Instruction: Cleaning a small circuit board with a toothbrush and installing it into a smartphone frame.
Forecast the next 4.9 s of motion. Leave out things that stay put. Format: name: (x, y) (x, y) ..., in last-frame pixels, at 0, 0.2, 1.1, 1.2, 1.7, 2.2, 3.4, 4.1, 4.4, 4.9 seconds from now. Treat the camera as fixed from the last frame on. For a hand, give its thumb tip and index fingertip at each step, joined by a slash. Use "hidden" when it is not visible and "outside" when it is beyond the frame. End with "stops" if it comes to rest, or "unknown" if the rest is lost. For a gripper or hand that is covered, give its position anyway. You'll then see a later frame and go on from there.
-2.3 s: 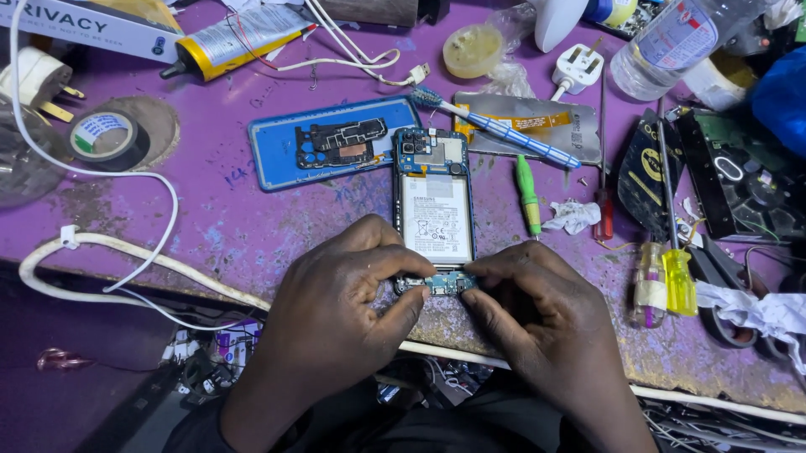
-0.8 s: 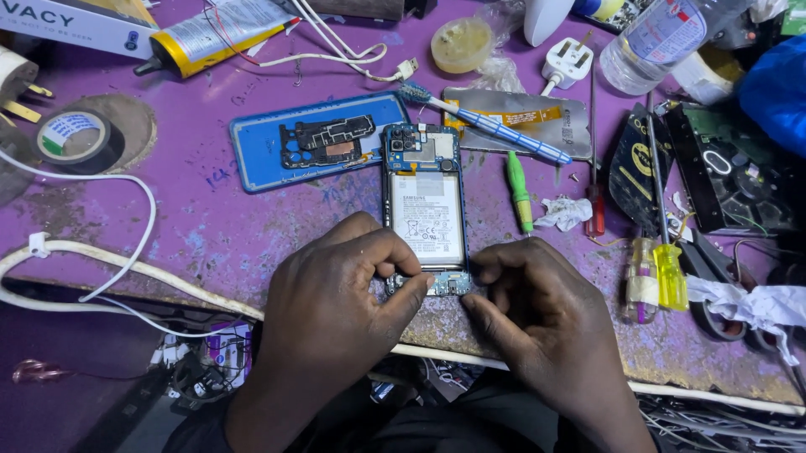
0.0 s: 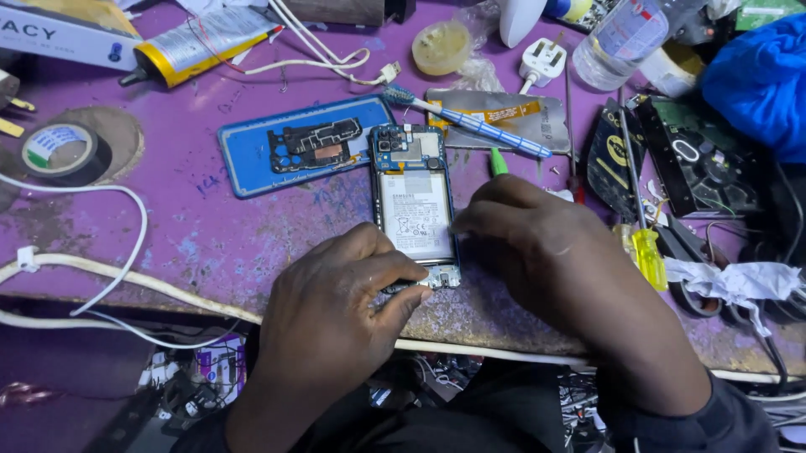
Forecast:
opened smartphone frame with battery: (414, 206) (414, 206) (419, 207) (422, 207) (439, 195) (432, 202) (428, 200) (418, 199) (410, 199) (409, 199)
small teal circuit board: (435, 277) (434, 275) (432, 275) (432, 275) (457, 273) (486, 277) (486, 287) (507, 290) (526, 268) (548, 270)
left hand: (423, 293)/(419, 275) (419, 292)/(420, 272) (416, 244)/(355, 168) (415, 232)/(352, 165) (440, 236)/(424, 205) (474, 276)/(433, 194) (466, 293)/(440, 228) (461, 289)/(432, 220) (458, 288)/(424, 223) (457, 286)/(418, 208)
right hand: (478, 249)/(452, 235) (462, 248)/(446, 252) (432, 296)/(447, 241) (438, 295)/(452, 243) (470, 295)/(488, 238) (503, 291)/(505, 250) (506, 287)/(514, 271) (530, 298)/(542, 290) (553, 279)/(565, 274) (570, 270)/(567, 258)

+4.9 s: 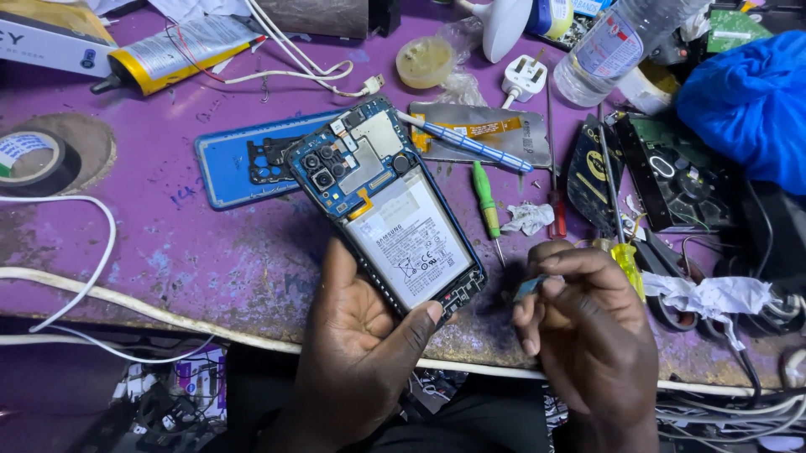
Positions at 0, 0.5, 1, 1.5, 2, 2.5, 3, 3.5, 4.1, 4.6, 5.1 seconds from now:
small teal circuit board: (529, 288) (496, 248) (501, 249) (541, 258) (470, 297) (467, 297) (460, 297) (457, 300) (460, 302) (459, 307) (459, 309)
right hand: (551, 288)/(547, 277) (478, 288)/(497, 254) (497, 265)/(506, 255) (566, 272)/(562, 257) (493, 301)/(492, 270) (485, 294)/(482, 271) (477, 299)/(487, 261) (474, 301)/(488, 248) (474, 309)/(480, 257) (490, 299)/(473, 274) (482, 291)/(482, 292)

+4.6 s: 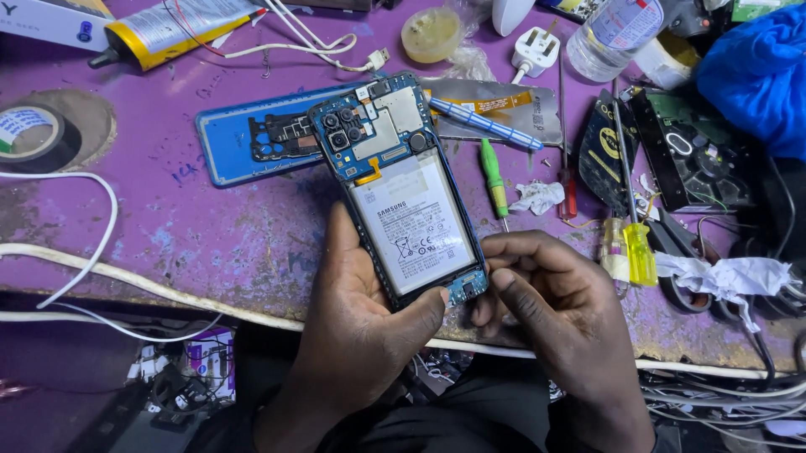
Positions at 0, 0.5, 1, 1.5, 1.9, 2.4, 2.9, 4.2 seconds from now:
opened smartphone frame with battery: (402, 195) (401, 195) (407, 199) (423, 212) (426, 214) (413, 204) (409, 205) (410, 213)
small teal circuit board: (465, 286) (464, 288) (465, 289) (463, 309) (464, 310) (466, 298) (466, 299) (498, 278)
left hand: (445, 292)/(405, 209) (446, 293)/(396, 201) (448, 293)/(397, 199) (450, 310)/(427, 221) (447, 308)/(429, 211) (452, 302)/(404, 193) (447, 301)/(396, 187) (438, 278)/(417, 199)
right hand: (497, 278)/(479, 253) (489, 269)/(488, 272) (491, 272)/(496, 273) (488, 203)/(468, 213) (483, 218)/(475, 223) (498, 256)/(482, 214) (478, 317)/(478, 287) (528, 272)/(521, 268)

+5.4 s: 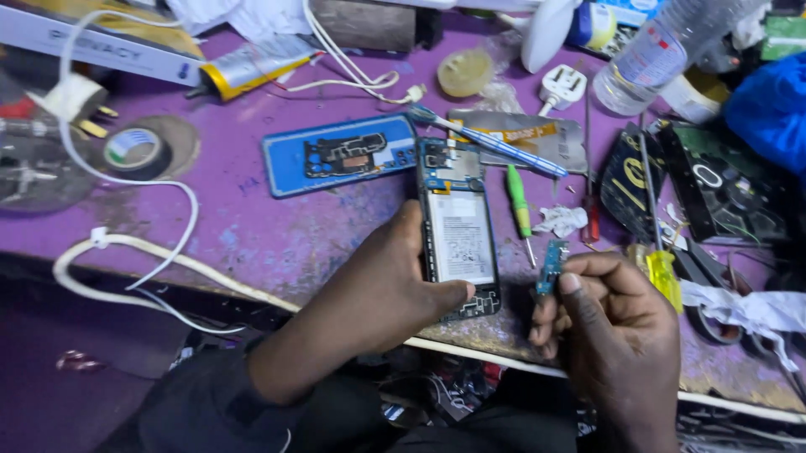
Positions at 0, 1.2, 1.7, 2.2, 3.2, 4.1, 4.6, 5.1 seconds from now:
opened smartphone frame with battery: (456, 229) (476, 210) stops
small teal circuit board: (549, 269) (538, 286) (546, 279) (546, 275) hidden hidden (542, 240) (542, 245)
yellow and silver glue tube: (257, 64) (269, 63) (246, 43) (309, 115) (502, 335) (494, 290) (469, 283) (474, 278)
small black glue cap: (195, 92) hidden hidden hidden (540, 326) (534, 293) (563, 274) (568, 268)
left hand: (466, 288)/(449, 224) (256, 98)/(226, 60) (255, 73)/(213, 19) unknown
right hand: (565, 278)/(563, 275) (555, 288)/(550, 280) (566, 284)/(559, 286) (568, 285)/(568, 266) (545, 321)/(541, 343) (542, 278)/(539, 314) (556, 280)/(553, 265) (584, 277)/(561, 261)

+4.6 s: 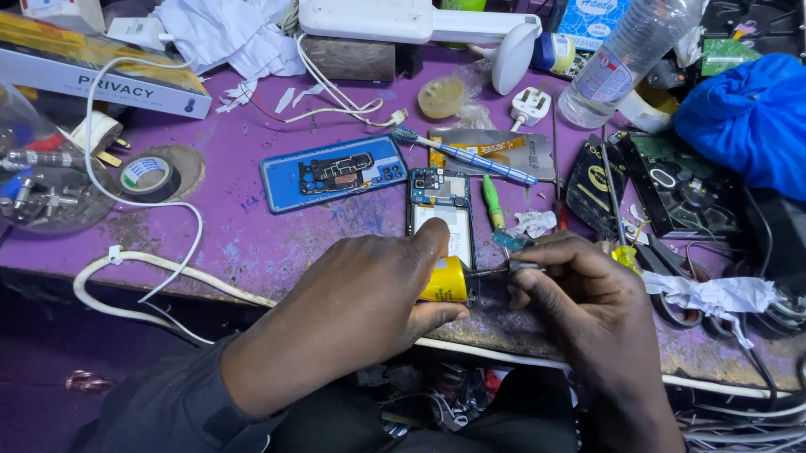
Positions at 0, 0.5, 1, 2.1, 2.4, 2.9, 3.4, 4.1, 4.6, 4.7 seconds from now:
small teal circuit board: (509, 240) (511, 245) (509, 238) (526, 253) (528, 255) (524, 259) stops
yellow and silver glue tube: (443, 279) (442, 273) (440, 238) (465, 278) (461, 279) (460, 281) (462, 282) (463, 285) (467, 289) (470, 289)
small black glue cap: (524, 267) (532, 264) hidden hidden (500, 267) stops
left hand: (457, 323)/(428, 258) (459, 309)/(469, 242) (443, 272)/(434, 210) (442, 310)/(465, 274) (432, 310)/(465, 275) (436, 311)/(459, 280) (434, 312)/(462, 279) (436, 313)/(460, 283) (437, 315)/(464, 288) (438, 315)/(468, 288)
right hand: (522, 275)/(520, 262) (549, 272)/(529, 260) (502, 273)/(505, 263) (535, 284)/(537, 248) (534, 286)/(538, 252) (532, 291)/(534, 257) (530, 291)/(534, 258) stops

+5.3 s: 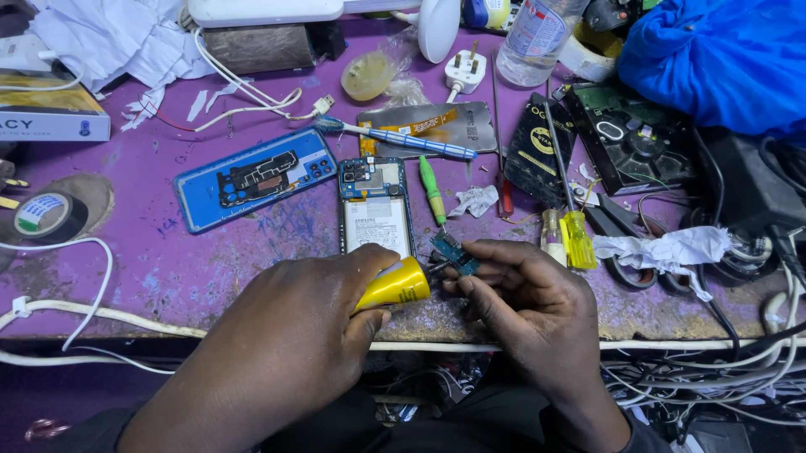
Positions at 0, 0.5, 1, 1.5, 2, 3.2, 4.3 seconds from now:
small teal circuit board: (453, 253) (469, 246) (467, 231) (429, 203) (434, 250) (405, 262) (392, 276)
yellow and silver glue tube: (394, 286) (342, 308) (223, 330) (302, 404) (344, 377) (365, 380) (370, 382)
small black glue cap: (436, 258) (436, 258) (436, 258) (431, 294) (424, 342) (432, 345) (428, 353)
left hand: (365, 320)/(390, 283) (346, 350)/(363, 264) (315, 339)/(284, 277) (362, 404)/(352, 360) (369, 402)/(372, 358) (370, 409)/(392, 356) (372, 412)/(388, 361)
right hand: (464, 286)/(468, 250) (476, 279)/(479, 242) (481, 265)/(475, 252) (431, 272)/(428, 230) (444, 354)/(445, 284) (434, 364)/(420, 294) (425, 368)/(407, 310)

